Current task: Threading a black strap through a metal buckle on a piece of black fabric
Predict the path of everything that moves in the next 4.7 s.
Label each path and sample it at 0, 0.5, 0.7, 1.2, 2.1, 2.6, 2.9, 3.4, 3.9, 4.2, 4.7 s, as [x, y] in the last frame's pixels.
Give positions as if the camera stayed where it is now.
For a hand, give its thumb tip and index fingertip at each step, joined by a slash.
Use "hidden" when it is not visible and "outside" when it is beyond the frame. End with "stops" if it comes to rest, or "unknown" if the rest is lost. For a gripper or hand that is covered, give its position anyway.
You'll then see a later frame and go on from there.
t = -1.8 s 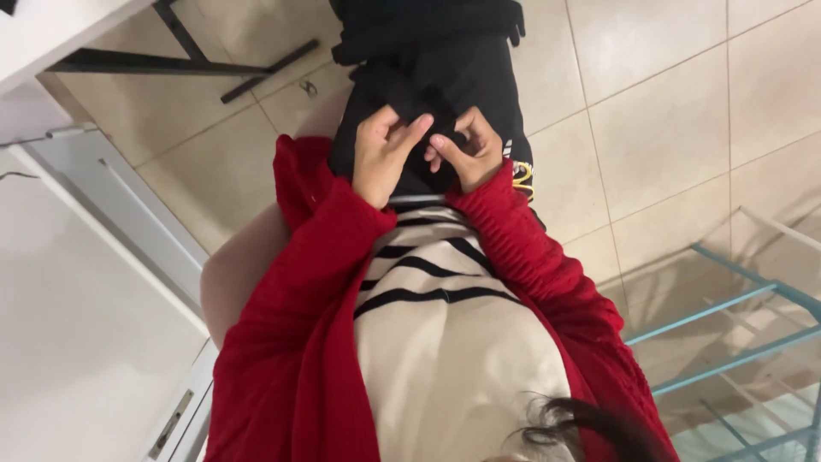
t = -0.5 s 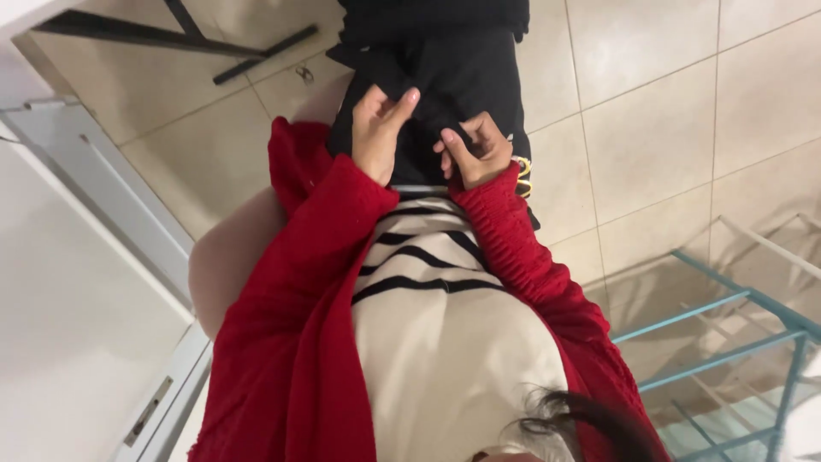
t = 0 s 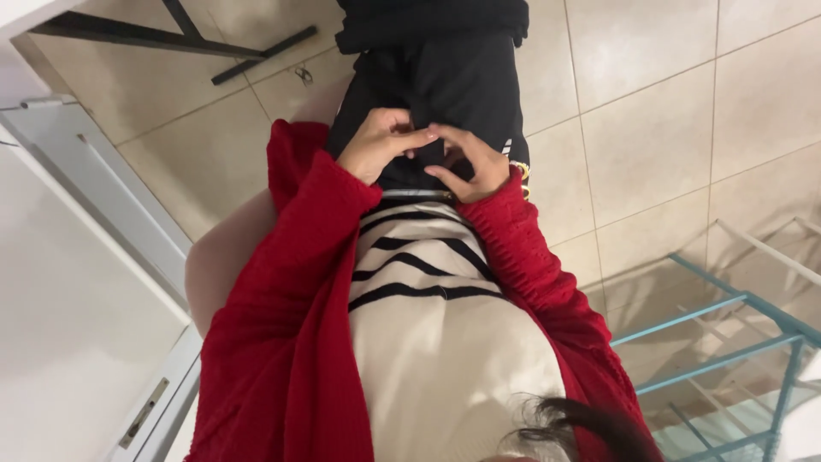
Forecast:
black fabric strap: [423, 121] [426, 127] [427, 126] [432, 133] [434, 134] [439, 128] [429, 129] [429, 130] [453, 117] [463, 102] [474, 104]
left hand: [437, 134]/[424, 140] [431, 149]/[420, 154] [430, 138]/[416, 146] [436, 164]/[430, 166] [414, 147]/[417, 158] [439, 125]/[442, 123] [421, 115]/[421, 108] [429, 111]/[419, 124] [465, 111]/[451, 126] [457, 78]/[458, 87] [470, 66]/[463, 81]
right hand: [424, 165]/[435, 122] [430, 163]/[435, 147] [427, 167]/[432, 155] [426, 173]/[428, 148] [438, 171]/[441, 155] [441, 154]/[449, 145] [444, 150]/[433, 180] [447, 158]/[439, 180] [458, 138]/[453, 158] [467, 124]/[467, 149] [486, 140]/[487, 168]

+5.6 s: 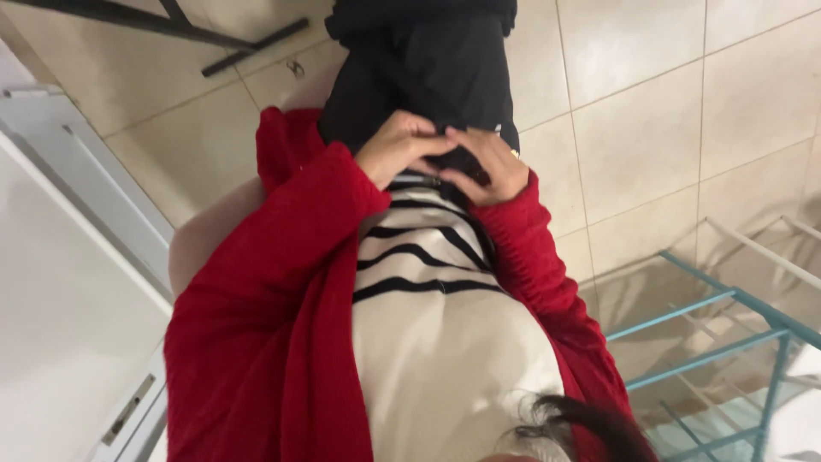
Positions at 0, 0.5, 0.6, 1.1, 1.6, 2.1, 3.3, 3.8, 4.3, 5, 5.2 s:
black fabric strap: [446, 126] [450, 141] [448, 142] [480, 95] [455, 115] [459, 121] [457, 104] [454, 87] [467, 99] [464, 88] [466, 90]
left hand: [454, 143]/[448, 153] [445, 159]/[455, 167] [441, 125]/[458, 137] [495, 40]/[463, 61] [453, 136]/[445, 142] [444, 145]/[441, 141] [448, 66]/[451, 68] [457, 107]/[448, 112] [454, 105]/[449, 107] [465, 78]/[460, 79] [471, 79]/[470, 90]
right hand: [438, 170]/[448, 131] [443, 177]/[450, 159] [446, 187]/[450, 172] [462, 161]/[478, 152] [442, 160]/[456, 146] [445, 159]/[452, 142] [464, 143]/[455, 164] [446, 141]/[464, 99] [447, 143]/[460, 123] [465, 107]/[465, 107] [464, 104]/[458, 126]

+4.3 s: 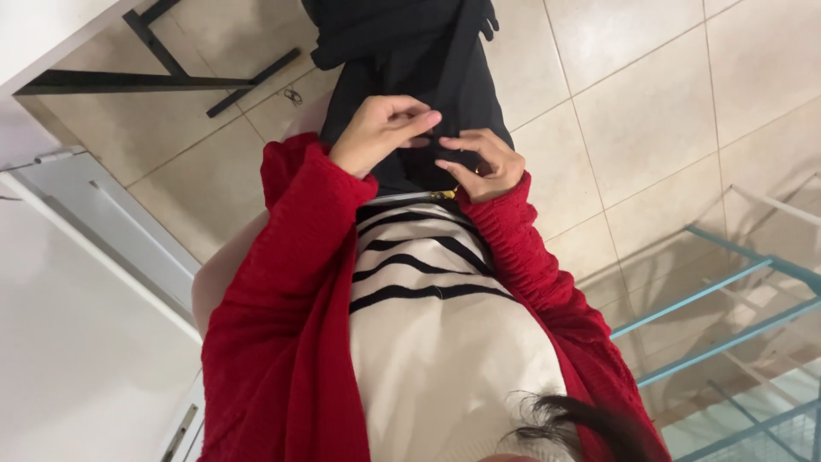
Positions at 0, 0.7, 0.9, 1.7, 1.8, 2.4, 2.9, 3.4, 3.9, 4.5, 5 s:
black fabric strap: [449, 115] [445, 106] [447, 108] [454, 100] [458, 111] [458, 140] [456, 132] stops
left hand: [438, 123]/[434, 125] [444, 98]/[439, 99] [450, 98]/[450, 108] [445, 46]/[450, 51] [445, 47]/[449, 52] [466, 112]/[469, 117] [461, 135]/[446, 149] [458, 125]/[448, 134] [453, 151]/[435, 152] [451, 139]/[437, 143] [439, 152]/[434, 157]
right hand: [436, 161]/[445, 140] [449, 124]/[449, 123] [447, 121]/[445, 142] [459, 128]/[453, 159] [461, 139]/[455, 167] [466, 179]/[493, 139] [446, 152]/[457, 127] [452, 153]/[457, 146] [441, 162]/[449, 139] [448, 168]/[457, 149] [445, 171]/[449, 153]

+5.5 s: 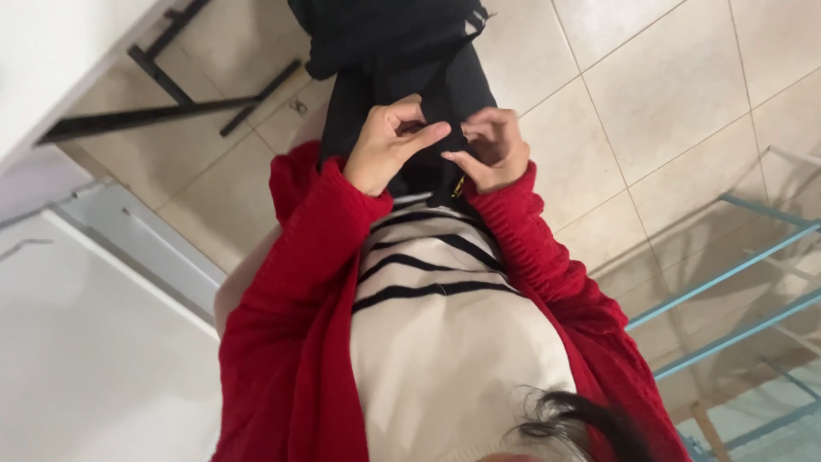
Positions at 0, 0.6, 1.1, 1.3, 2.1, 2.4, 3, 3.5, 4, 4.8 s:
black fabric strap: [444, 128] [425, 113] [437, 136] [447, 121] [443, 141] [438, 137] [437, 132] [447, 127] [450, 130] [429, 128]
left hand: [446, 130]/[442, 128] [398, 58]/[386, 80] [438, 124]/[423, 140] [446, 143]/[429, 152] [450, 154]/[433, 161] [444, 161]/[424, 167] [453, 155]/[431, 160] [437, 118]/[435, 120] [439, 126]/[446, 116] [430, 153]/[429, 140]
right hand: [444, 150]/[472, 124] [449, 161]/[445, 189] [426, 160]/[437, 116] [433, 156]/[438, 132] [444, 172]/[461, 154] [438, 170]/[440, 154] [440, 176]/[448, 154] [455, 159]/[453, 146] [455, 165]/[456, 153] [443, 174]/[436, 144]

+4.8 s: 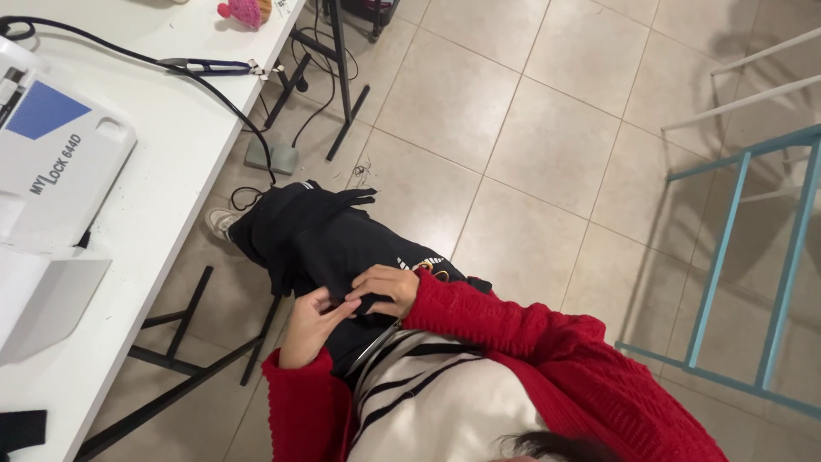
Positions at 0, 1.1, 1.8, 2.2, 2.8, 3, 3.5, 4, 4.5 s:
black fabric strap: [341, 290] [326, 289] [334, 271] [345, 279] [345, 276] [347, 285] [353, 283] [348, 295] [350, 295]
left hand: [357, 304]/[354, 296] [295, 282]/[300, 275] [316, 258]/[323, 256] [312, 255]/[317, 259] [329, 265]/[331, 272] [344, 276]/[338, 295] [348, 295]/[345, 296] [362, 305]/[351, 315] [346, 297]/[346, 299]
right hand: [360, 314]/[347, 297] [352, 298]/[361, 313] [348, 279]/[360, 293] [372, 298]/[378, 317] [369, 296]/[377, 302] [358, 306]/[355, 257] [358, 304]/[353, 294] [357, 319]/[349, 304] [360, 320]/[353, 310]

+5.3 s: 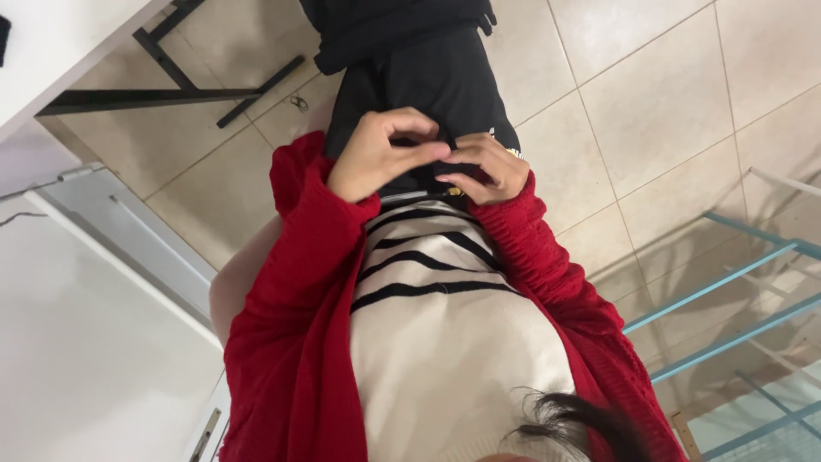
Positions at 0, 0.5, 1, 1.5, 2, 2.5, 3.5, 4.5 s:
left hand: [444, 147]/[442, 141] [439, 150]/[435, 149] [450, 148]/[449, 139] [450, 154]/[450, 152] [453, 150]/[455, 147] [442, 117]/[444, 119] [439, 110]/[440, 109] [445, 98]/[451, 101]
right hand: [441, 175]/[447, 156] [439, 177]/[446, 148] [445, 179]/[448, 162] [454, 182]/[459, 155] [452, 181]/[454, 162] [445, 147]/[442, 166] [463, 168]/[456, 186] [458, 149]/[444, 149]

